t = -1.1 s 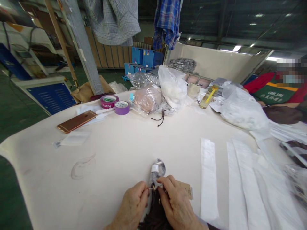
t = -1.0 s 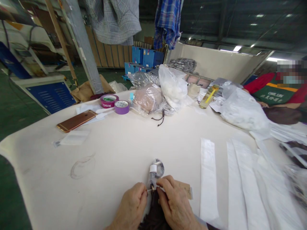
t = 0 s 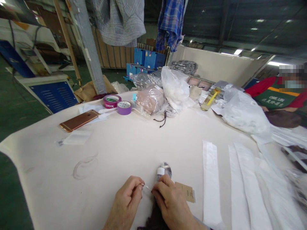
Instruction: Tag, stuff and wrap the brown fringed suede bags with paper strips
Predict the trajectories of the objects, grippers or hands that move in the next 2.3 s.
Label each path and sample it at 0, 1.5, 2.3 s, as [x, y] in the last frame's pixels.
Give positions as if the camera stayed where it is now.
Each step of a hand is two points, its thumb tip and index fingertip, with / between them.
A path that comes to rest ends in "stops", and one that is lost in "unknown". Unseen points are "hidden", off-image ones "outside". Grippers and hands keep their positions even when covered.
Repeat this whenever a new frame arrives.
brown fringed suede bag: [156, 218] [159, 222] [167, 222]
left hand: [142, 185]/[144, 189] [152, 191]/[152, 190] [154, 179]/[153, 181]
right hand: [156, 190]/[153, 196] [156, 187]/[154, 193] [168, 182]/[166, 186]

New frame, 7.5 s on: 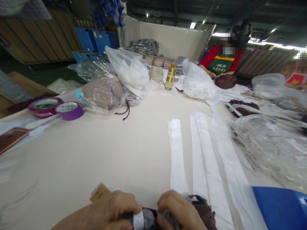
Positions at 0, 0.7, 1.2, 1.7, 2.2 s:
brown fringed suede bag: [180, 218] [176, 222] outside outside [173, 226]
left hand: [130, 227]/[141, 226] outside outside [145, 223]/outside [153, 193]/[163, 188]
right hand: [160, 217]/[155, 215] [155, 212]/[144, 218] [155, 220]/[145, 221] [162, 208]/[151, 205] [174, 200]/[165, 192]

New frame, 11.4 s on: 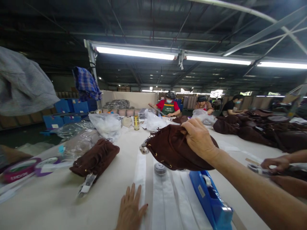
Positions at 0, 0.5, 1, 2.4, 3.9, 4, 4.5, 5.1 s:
brown fringed suede bag: [178, 147] [161, 134] [136, 202] [139, 210] [141, 196] [142, 196] [141, 196] [138, 197]
left hand: [141, 201]/[139, 186] [143, 186]/[141, 177] [115, 190]/[127, 193] [134, 192]/[135, 180] [120, 205]/[114, 197] [123, 201]/[116, 193] [128, 196]/[122, 191] [124, 198]/[118, 193]
right hand: [187, 128]/[181, 131] [163, 126]/[160, 131] [163, 195]/[166, 184] [151, 187]/[149, 180] [150, 189]/[151, 192] [150, 188]/[152, 191] [155, 182]/[156, 184] [169, 196]/[173, 202]

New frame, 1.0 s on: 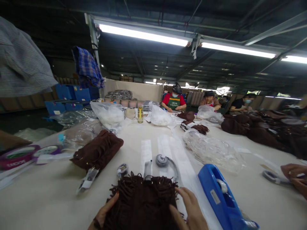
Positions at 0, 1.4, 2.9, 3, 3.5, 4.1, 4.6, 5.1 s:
brown fringed suede bag: [144, 206] [147, 214] [150, 201] [151, 201] [150, 201] [146, 202] [148, 200] [147, 199]
left hand: [120, 191]/[132, 193] [141, 193]/[141, 179] [127, 211]/[119, 199] [130, 207]/[121, 194] [135, 200]/[128, 192] [130, 202]/[122, 194] [131, 202]/[123, 189] [130, 201]/[123, 196]
right hand: [176, 201]/[177, 187] [159, 189]/[157, 180] [160, 193]/[161, 195] [161, 192]/[161, 194] [166, 185]/[167, 188] [182, 203]/[186, 209] [173, 205]/[168, 202] [172, 205]/[172, 201]

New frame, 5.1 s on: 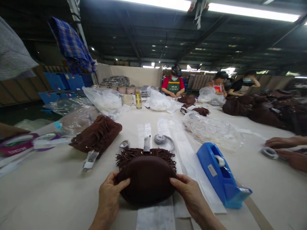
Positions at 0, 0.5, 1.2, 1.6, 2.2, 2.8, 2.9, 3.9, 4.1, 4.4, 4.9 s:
left hand: [130, 178]/[123, 174] [131, 176]/[123, 172] [125, 171]/[121, 168] [127, 174]/[123, 171] [127, 176]/[122, 174] [128, 174]/[123, 171] [128, 175]/[122, 172] [124, 186]/[119, 179] [122, 186]/[120, 175] [121, 182]/[118, 177] [121, 183]/[112, 188]
right hand: [171, 180]/[170, 177] [170, 182]/[174, 182] [167, 177]/[168, 176] [169, 175]/[169, 175] [167, 173]/[171, 172] [164, 174]/[167, 171] [164, 175]/[169, 172] [169, 183]/[169, 182] [168, 180]/[168, 176] [165, 177]/[170, 178] [165, 178]/[171, 176]

